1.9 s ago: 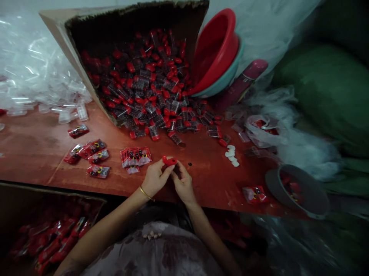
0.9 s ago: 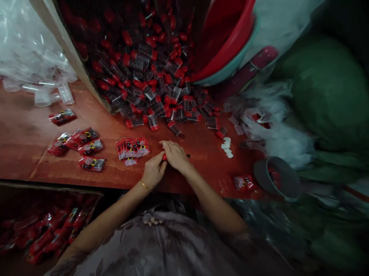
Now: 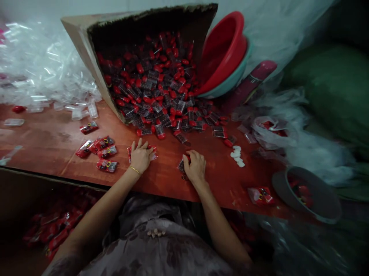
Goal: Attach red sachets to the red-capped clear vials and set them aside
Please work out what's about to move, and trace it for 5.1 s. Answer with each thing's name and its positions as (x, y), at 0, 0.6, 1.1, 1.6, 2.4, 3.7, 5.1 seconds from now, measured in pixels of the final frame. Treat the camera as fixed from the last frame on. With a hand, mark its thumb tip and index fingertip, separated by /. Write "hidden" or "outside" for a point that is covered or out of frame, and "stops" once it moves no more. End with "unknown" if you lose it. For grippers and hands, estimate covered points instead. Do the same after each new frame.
red-capped clear vial: (184, 164) (188, 161) (188, 161) (188, 161) (184, 164) (176, 168) (162, 162)
red printed sachet: hidden (159, 146) (164, 142) (160, 149) (163, 153) (167, 156) (152, 152)
left hand: (153, 152)/(154, 150) (158, 147)/(157, 140) (150, 147)/(145, 137) (164, 151)/(164, 153) (162, 148)/(160, 153) (174, 164)/(170, 162) (163, 158)/(165, 161)
right hand: (185, 155)/(186, 152) (162, 148)/(160, 153) (168, 145)/(165, 153) (165, 152)/(163, 160) (186, 169)/(188, 161) (179, 167)/(175, 172) (168, 167)/(168, 168)

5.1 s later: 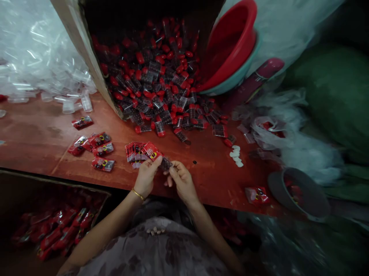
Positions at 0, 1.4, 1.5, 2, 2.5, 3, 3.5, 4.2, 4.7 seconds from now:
red-capped clear vial: (164, 163) (164, 162) (164, 160) (157, 159) (105, 149) (101, 143) stops
red printed sachet: (152, 152) (156, 156) (157, 155) (154, 156) (103, 149) (101, 143) stops
left hand: (165, 159)/(166, 162) (166, 160)/(171, 160) (168, 160)/(171, 161) (166, 159)/(171, 160) (112, 145)/(118, 146) (81, 133)/(82, 133) (123, 134)/(121, 131) (144, 148)/(141, 140) (149, 145)/(148, 142)
right hand: (169, 168)/(169, 169) (168, 165)/(166, 165) (168, 165)/(167, 166) (164, 166)/(166, 168) (152, 148)/(155, 144) (148, 131)/(149, 123) (171, 147)/(169, 138) (167, 145)/(160, 138) (154, 151)/(158, 138)

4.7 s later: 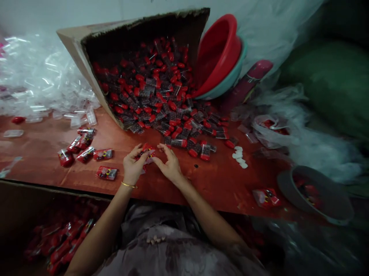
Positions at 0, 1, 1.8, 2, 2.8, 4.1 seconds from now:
red-capped clear vial: (165, 142) (168, 143) (176, 176) (176, 179) (174, 180) (176, 188)
red printed sachet: (148, 154) (150, 160) (162, 168) (158, 167) (160, 170) (164, 173)
left hand: (149, 152)/(148, 149) (148, 154)/(148, 157) (158, 162)/(158, 165) (157, 163)/(157, 165) (162, 169)/(160, 169) (162, 166)/(161, 169)
right hand: (154, 158)/(157, 145) (170, 146)/(164, 138) (174, 179)/(173, 177) (175, 181)/(173, 179) (174, 181)/(172, 182) (178, 184)/(175, 188)

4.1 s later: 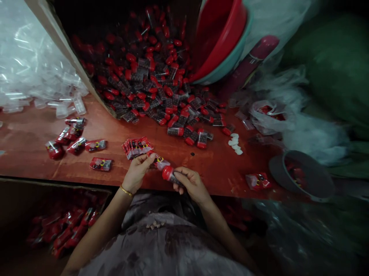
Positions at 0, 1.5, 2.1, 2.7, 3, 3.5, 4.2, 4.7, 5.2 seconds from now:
red-capped clear vial: (172, 176) (169, 169) (170, 164) (171, 162) (173, 164) (171, 164) (190, 151) (190, 151) (183, 162)
red printed sachet: (160, 162) (163, 154) (161, 155) (162, 153) (163, 154) (161, 154) (166, 170) (163, 160) (156, 160)
left hand: (157, 155)/(157, 158) (168, 167)/(169, 165) (168, 165)/(166, 161) (163, 157)/(165, 164) (162, 154)/(161, 154) (160, 151)/(158, 153) (170, 173)/(166, 176) (166, 162)/(165, 160) (159, 157)/(159, 161)
right hand: (174, 172)/(171, 176) (173, 169)/(168, 170) (172, 167)/(170, 164) (172, 165)/(169, 162) (174, 164)/(171, 162) (172, 166)/(169, 163) (176, 168)/(173, 159) (174, 162)/(169, 163) (192, 158)/(183, 149)

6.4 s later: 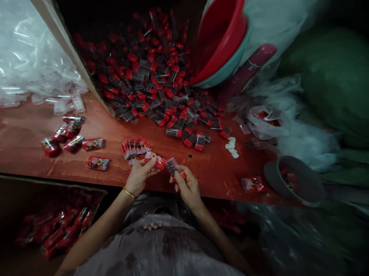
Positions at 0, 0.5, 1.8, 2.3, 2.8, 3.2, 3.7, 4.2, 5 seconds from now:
red-capped clear vial: (175, 169) (171, 170) (168, 167) (169, 163) (163, 162) (159, 163) (144, 165) (121, 159) (84, 149)
red printed sachet: (156, 159) (155, 158) (153, 155) (160, 155) (161, 159) (157, 161) (143, 163) (120, 157) (83, 148)
vial in red printed wrapper: (99, 163) (99, 163) (99, 163) (99, 163) (99, 163) (99, 163) (99, 163) (85, 163) (56, 162)
left hand: (158, 158)/(158, 161) (158, 158)/(158, 160) (160, 158)/(163, 161) (166, 163)/(167, 165) (167, 168)/(169, 167) (155, 163)/(160, 168) (149, 166)/(151, 169) unknown
right hand: (176, 172)/(173, 170) (171, 174)/(168, 173) (167, 173)/(163, 168) (168, 169)/(167, 167) (164, 172)/(166, 160) (160, 171)/(158, 166) (152, 172)/(152, 172) (161, 166)/(158, 168) (169, 152)/(170, 144)

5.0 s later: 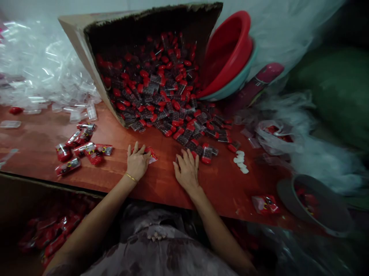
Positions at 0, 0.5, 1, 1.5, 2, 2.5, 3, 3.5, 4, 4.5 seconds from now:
red-capped clear vial: hidden hidden (185, 161) (187, 164) (189, 166) (190, 183) (182, 185) (181, 178) (178, 178) (177, 177)
red printed sachet: hidden hidden (161, 157) (159, 164) (165, 168) (166, 171) (171, 170) (167, 168) (166, 163) (163, 165)
left hand: (150, 157)/(152, 154) (152, 157)/(153, 153) (162, 164)/(159, 157) (161, 163)/(154, 166) (163, 162)/(162, 166) (163, 164)/(164, 170) (170, 172)/(171, 173) (175, 177)/(173, 175) (171, 173)/(172, 174) (173, 173)/(174, 175)
right hand: (175, 162)/(176, 155) (171, 167)/(167, 163) (165, 159)/(162, 164) (168, 160)/(169, 155) (189, 173)/(195, 167) (194, 185)/(188, 184) (184, 188)/(181, 189) (181, 181)/(177, 180) (177, 183)/(173, 180) (176, 182)/(172, 181)

